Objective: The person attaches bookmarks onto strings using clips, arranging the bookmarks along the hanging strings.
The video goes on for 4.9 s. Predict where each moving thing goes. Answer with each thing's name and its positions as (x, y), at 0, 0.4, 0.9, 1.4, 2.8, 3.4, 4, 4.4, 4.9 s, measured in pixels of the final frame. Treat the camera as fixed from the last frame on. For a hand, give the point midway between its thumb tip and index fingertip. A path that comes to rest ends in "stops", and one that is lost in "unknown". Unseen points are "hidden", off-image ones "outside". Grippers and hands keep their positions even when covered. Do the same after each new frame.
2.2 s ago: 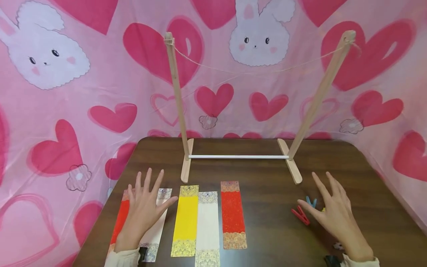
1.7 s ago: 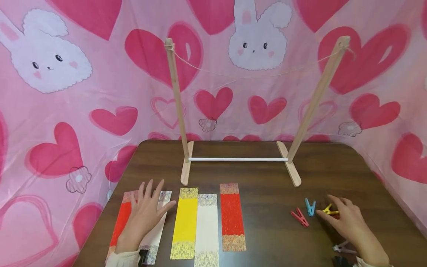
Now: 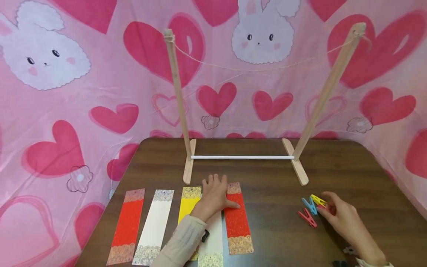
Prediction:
red bookmark: (237, 217) (239, 222) (242, 218) (242, 200) (204, 165) (196, 142) (182, 125) (182, 112) (182, 97)
red clothespin: (326, 210) (320, 208) (320, 205) (328, 195) (316, 176) (295, 149) (268, 131) (248, 102) (218, 58)
left hand: (234, 196) (231, 197) (237, 186) (235, 173) (197, 144) (192, 117) (179, 100) (178, 86) (180, 67)
right hand: (322, 204) (316, 206) (317, 207) (328, 196) (315, 179) (295, 151) (270, 134) (252, 104) (224, 59)

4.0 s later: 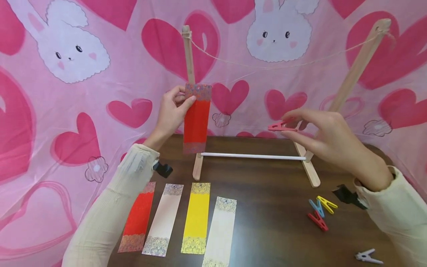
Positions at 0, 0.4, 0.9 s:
red bookmark: (196, 119) (197, 107) (198, 92)
red clothespin: (282, 128) (263, 98) (234, 53)
left hand: (193, 96) (193, 82) (195, 63)
right hand: (285, 131) (268, 100) (240, 55)

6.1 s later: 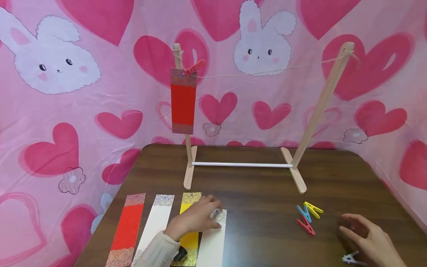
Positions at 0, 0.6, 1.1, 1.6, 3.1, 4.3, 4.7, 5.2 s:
cream white bookmark: (213, 244) (223, 244) (229, 245) (230, 242) (224, 208) (220, 201) (222, 198) (210, 189)
gray clothespin: (352, 259) (352, 259) (352, 259) hidden (347, 237) (349, 225) (353, 222) (344, 199)
left hand: (222, 222) (222, 220) (217, 221) (216, 214) (214, 186) (220, 188) (222, 191) (208, 180)
right hand: (343, 224) (334, 231) (339, 247) (341, 236) (346, 241) (350, 226) (357, 221) (355, 198)

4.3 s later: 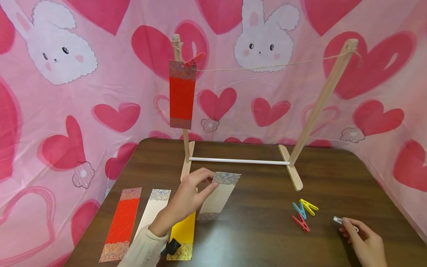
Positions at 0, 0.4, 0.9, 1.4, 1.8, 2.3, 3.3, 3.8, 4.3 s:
cream white bookmark: (218, 198) (219, 195) (209, 186) (203, 175) (203, 163) (202, 153) (210, 133) (218, 120) (219, 113)
gray clothespin: (344, 223) (347, 220) (342, 197) (324, 184) (317, 177) (305, 163) (275, 115) (255, 80) (230, 59)
left hand: (218, 185) (219, 187) (206, 176) (199, 166) (198, 152) (196, 141) (202, 118) (210, 104) (213, 96)
right hand: (344, 224) (351, 219) (351, 197) (332, 189) (323, 177) (310, 159) (278, 111) (255, 76) (231, 55)

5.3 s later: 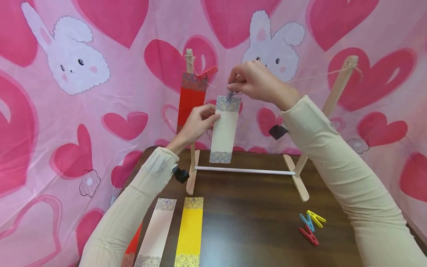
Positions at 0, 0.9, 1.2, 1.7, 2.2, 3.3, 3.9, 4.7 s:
left hand: (221, 114) (206, 132) (204, 138) (199, 149) (191, 170) (191, 199) (199, 203) (195, 207)
right hand: (229, 87) (249, 92) (261, 101) (271, 123) (285, 148) (314, 189) (328, 210) (326, 220)

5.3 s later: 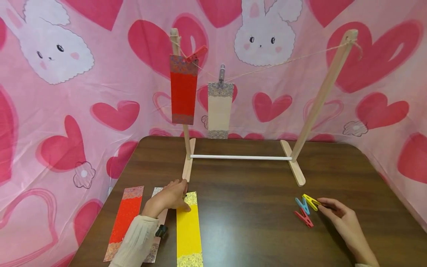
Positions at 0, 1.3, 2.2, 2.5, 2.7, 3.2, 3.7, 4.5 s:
yellow bookmark: (189, 230) (187, 222) (206, 211) (213, 211) (214, 204) (217, 193) (221, 182) (225, 171)
yellow clothespin: (312, 202) (313, 202) (322, 197) (317, 194) (321, 191) (324, 184) (329, 175) (323, 163)
left hand: (188, 204) (200, 188) (206, 183) (210, 186) (209, 181) (210, 171) (213, 162) (217, 150)
right hand: (322, 205) (314, 208) (329, 200) (325, 196) (328, 191) (332, 184) (328, 179) (324, 164)

